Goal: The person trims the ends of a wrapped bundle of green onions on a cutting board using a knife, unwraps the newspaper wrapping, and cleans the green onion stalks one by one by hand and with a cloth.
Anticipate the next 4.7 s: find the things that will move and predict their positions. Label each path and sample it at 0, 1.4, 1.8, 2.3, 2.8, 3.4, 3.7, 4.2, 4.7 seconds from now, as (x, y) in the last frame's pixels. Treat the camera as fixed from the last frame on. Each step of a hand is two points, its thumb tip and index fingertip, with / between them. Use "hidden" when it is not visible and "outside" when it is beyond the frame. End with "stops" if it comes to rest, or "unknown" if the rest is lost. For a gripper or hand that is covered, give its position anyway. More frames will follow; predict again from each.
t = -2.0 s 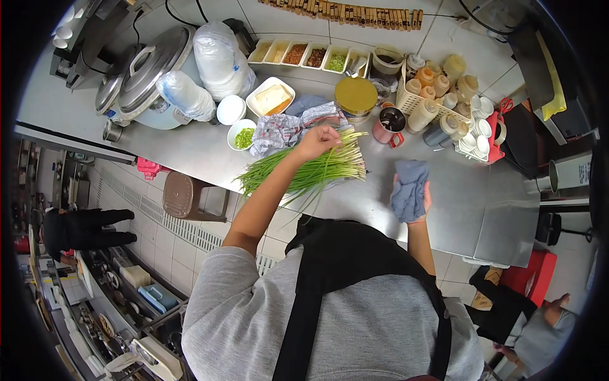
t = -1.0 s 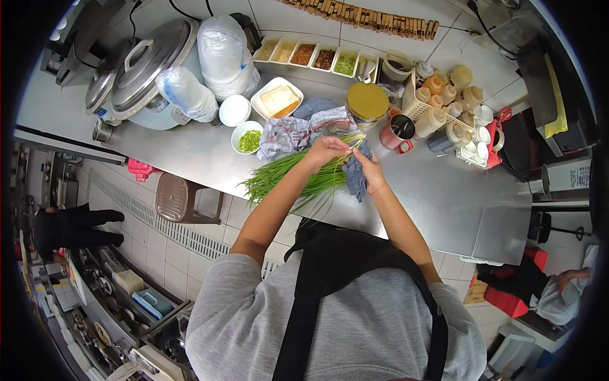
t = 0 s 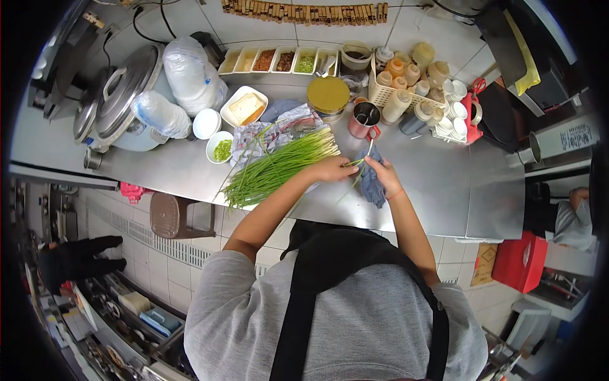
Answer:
blue-grey cloth: (372, 181) (383, 169) (385, 159) (385, 180) (396, 183) (384, 185) (393, 177) (440, 220) (469, 264)
green onion stalk: (352, 166) (390, 178) (354, 177) (408, 169) (434, 175) (421, 182) (439, 189) (463, 111) (441, 194)
left hand: (353, 167)/(346, 172) (351, 172)/(349, 184) (335, 164)/(333, 176) (374, 157)/(370, 166) (388, 174)/(380, 178) (375, 177)/(368, 174) (393, 141)/(393, 145) (409, 49)/(414, 54) (444, 161)/(435, 165)
right hand: (369, 157)/(367, 156) (377, 160)/(378, 155) (385, 157)/(390, 153) (398, 161)/(386, 156) (404, 159)/(396, 157) (384, 164)/(381, 161) (388, 160)/(389, 152) (446, 208)/(449, 205) (470, 260)/(470, 258)

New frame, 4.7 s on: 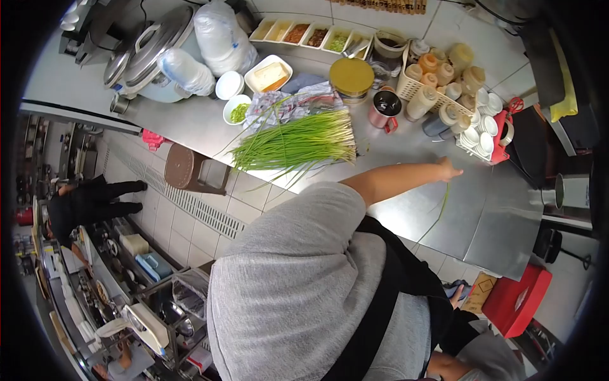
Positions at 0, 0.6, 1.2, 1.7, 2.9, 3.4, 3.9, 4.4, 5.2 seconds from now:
blue-grey cloth: (457, 290) (427, 217) (424, 211) (392, 189) (389, 178) (384, 178) (446, 187) (462, 195) (411, 182)
green onion stalk: hidden hidden hidden (285, 125) (365, 170) (360, 167) (432, 189) (451, 195) (451, 195)
green onion stalk: hidden hidden hidden hidden (297, 127) (303, 137) (287, 134) (319, 151) (339, 156)
left hand: (460, 173)/(450, 175) (297, 106)/(295, 99) (307, 129)/(295, 112) (297, 124)/(292, 121) (316, 113)/(316, 110) (325, 122)/(325, 118) (302, 124)/(302, 122) (336, 133)/(338, 134) (359, 149)/(358, 148)
right hand: (459, 286)/(460, 284) (435, 198)/(432, 198) (430, 197)/(425, 193) (399, 172)/(393, 162) (395, 155)/(401, 153) (378, 152)/(392, 157) (438, 166)/(443, 167) (466, 167)/(467, 171) (417, 159)/(414, 159)

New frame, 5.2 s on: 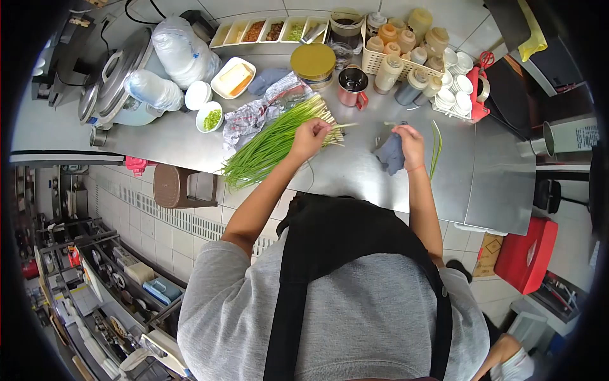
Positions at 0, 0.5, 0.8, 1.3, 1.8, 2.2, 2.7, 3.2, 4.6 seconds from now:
blue-grey cloth: (392, 152) (373, 150) (372, 158) (369, 156) (393, 153) (463, 171) (439, 168) (449, 151) (329, 165)
green onion stalk: (314, 141) (353, 135) (360, 140) (364, 139) (388, 120) (415, 110) (426, 150) stops
left hand: (332, 129)/(331, 129) (361, 131)/(359, 121) (364, 144)/(362, 130) (366, 137)/(366, 123) (394, 88)/(389, 75) (394, 48)/(388, 28) (353, 119)/(349, 111) (310, 136)/(307, 130) (316, 131)/(314, 122)
right hand: (393, 128)/(390, 129) (385, 140)/(388, 124) (382, 136)/(379, 129) (381, 129)/(376, 125) (386, 139)/(388, 135) (465, 147)/(465, 151) (427, 151)/(435, 151) (443, 118)/(451, 128) (330, 142)/(327, 134)

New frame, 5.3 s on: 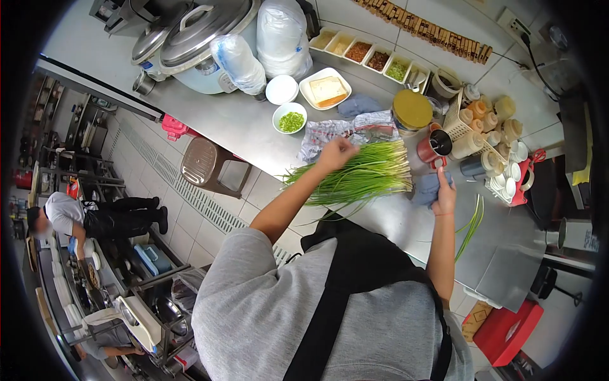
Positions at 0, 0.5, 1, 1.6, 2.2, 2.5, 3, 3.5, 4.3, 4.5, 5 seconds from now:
blue-grey cloth: (428, 189) (423, 228) (423, 234) (420, 234) (418, 235) (419, 235) (453, 223) (426, 222) (451, 210) (446, 213) (452, 210)
green onion stalk: hidden hidden hidden hidden hidden hidden (367, 171) (375, 171) (413, 193) (422, 198) (429, 200)
square white dish with food: (324, 89) (325, 89) (352, 47) stops
small white bowl of chopped green onion: (289, 118) (289, 118) (289, 118) (288, 118) (304, 110) (313, 103) stops
left hand: (356, 147)/(348, 145) (321, 103)/(332, 111) (344, 57)/(354, 66) (325, 111)/(313, 104) (298, 119)/(294, 114) (331, 118)/(322, 104) (373, 171)/(383, 160) (390, 170)/(396, 151) (432, 185)/(429, 167) (445, 184)/(442, 169) (452, 192)/(451, 174)
right hand: (438, 169)/(437, 169) (422, 205)/(426, 207) (427, 212)/(426, 219) (423, 211)/(417, 216) (419, 214)/(414, 215) (422, 212)/(417, 215) (474, 212)/(456, 197) (451, 208)/(424, 200) (472, 198)/(464, 189) (457, 197)/(456, 184) (456, 189)/(453, 189)

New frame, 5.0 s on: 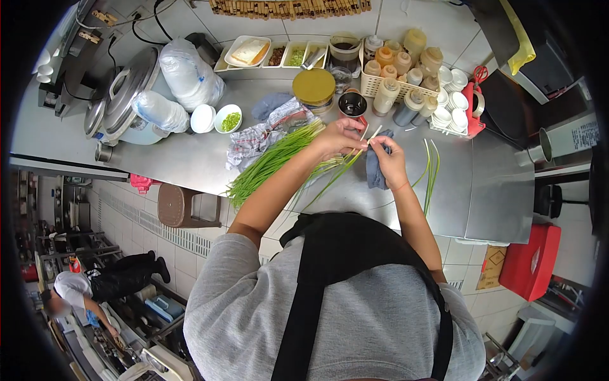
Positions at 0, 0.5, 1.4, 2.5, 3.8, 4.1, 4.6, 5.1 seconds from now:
blue-grey cloth: (377, 164) (376, 167) (381, 166) (385, 168) (403, 176) (387, 171) (394, 182) (402, 157)
green onion stalk: (346, 164) (348, 166) (351, 170) (354, 161) (362, 158) (361, 154) (335, 151) (354, 152)
left hand: (365, 146)/(362, 129) (363, 153)/(363, 138) (366, 158)/(369, 143) (365, 153)/(366, 139) (328, 111)/(326, 111) (365, 147)/(362, 148) (350, 139)/(347, 143) (365, 146)/(362, 143)
right hand: (371, 142)/(369, 143) (368, 149)/(369, 150) (376, 151)/(378, 152) (374, 151)/(376, 153) (395, 157)/(396, 158) (380, 153)/(380, 155) (379, 166)/(386, 167) (379, 149)/(378, 140)

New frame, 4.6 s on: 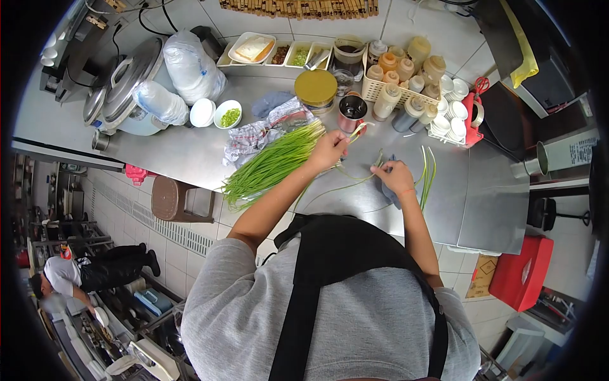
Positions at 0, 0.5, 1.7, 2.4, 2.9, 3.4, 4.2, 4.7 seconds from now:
blue-grey cloth: (390, 187) (400, 162) (381, 168) (492, 190) (446, 186) (372, 189) (427, 179) (428, 180)
green onion stalk: (333, 152) (352, 154) (367, 152) (479, 184) (423, 190) (423, 190) (423, 190) hidden
green onion stalk: hidden hidden hidden hidden (342, 173) (359, 167) (338, 165) (395, 168)
left hand: (349, 142)/(345, 145) (363, 149)/(361, 146) (371, 147)/(365, 143) (345, 159)/(341, 152) (360, 175)/(361, 168) (369, 168)/(365, 155) (349, 164)/(346, 157) (355, 176)/(350, 171)
right hand: (376, 170)/(383, 171) (378, 154)/(377, 144) (388, 141)/(381, 138) (491, 161)/(486, 162) (443, 160)/(446, 163) (384, 165)/(376, 166) (435, 150)/(427, 153) (430, 154)/(427, 155)

